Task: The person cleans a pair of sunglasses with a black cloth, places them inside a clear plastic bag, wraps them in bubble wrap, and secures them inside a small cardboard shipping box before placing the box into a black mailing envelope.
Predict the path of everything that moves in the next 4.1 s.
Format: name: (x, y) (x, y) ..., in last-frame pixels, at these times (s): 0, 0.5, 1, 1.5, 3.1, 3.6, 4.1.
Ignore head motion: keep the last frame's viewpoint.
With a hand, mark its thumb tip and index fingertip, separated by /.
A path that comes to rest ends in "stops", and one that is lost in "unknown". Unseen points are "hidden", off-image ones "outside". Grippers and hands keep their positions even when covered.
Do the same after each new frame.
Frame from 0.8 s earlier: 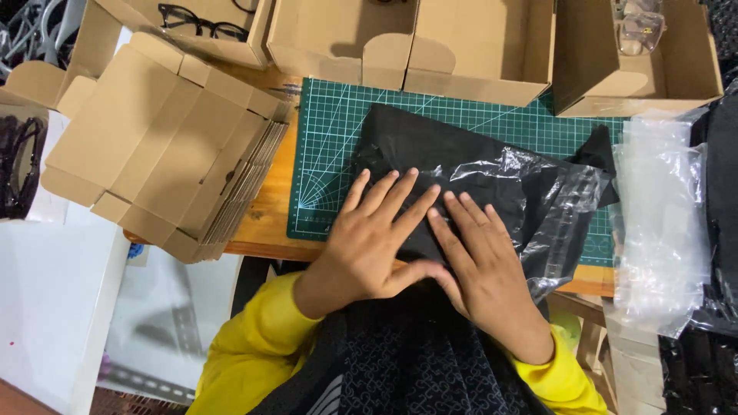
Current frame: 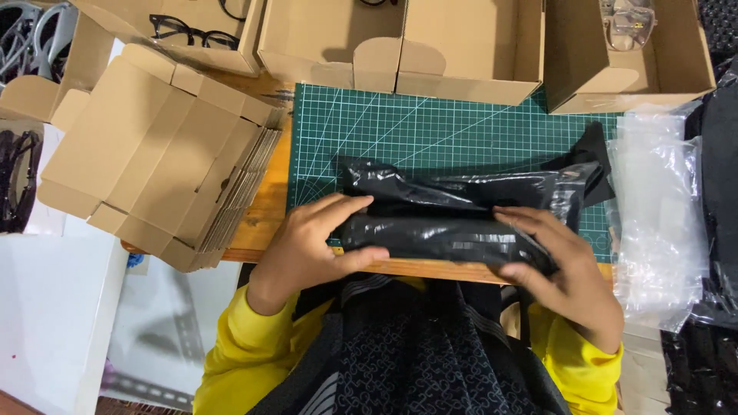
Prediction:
black plastic mailing envelope with box inside: (452, 219) (444, 213) (444, 222) (461, 227) outside outside hidden
left hand: (383, 256)/(372, 202) (390, 186)/(348, 158) (412, 270)/(411, 188) (419, 264)/(418, 191) (531, 314)/(572, 294) (556, 322)/(594, 303) outside
right hand: (503, 269)/(498, 222) (528, 208)/(542, 202) (540, 204)/(566, 197) (511, 255)/(517, 211) outside outside outside

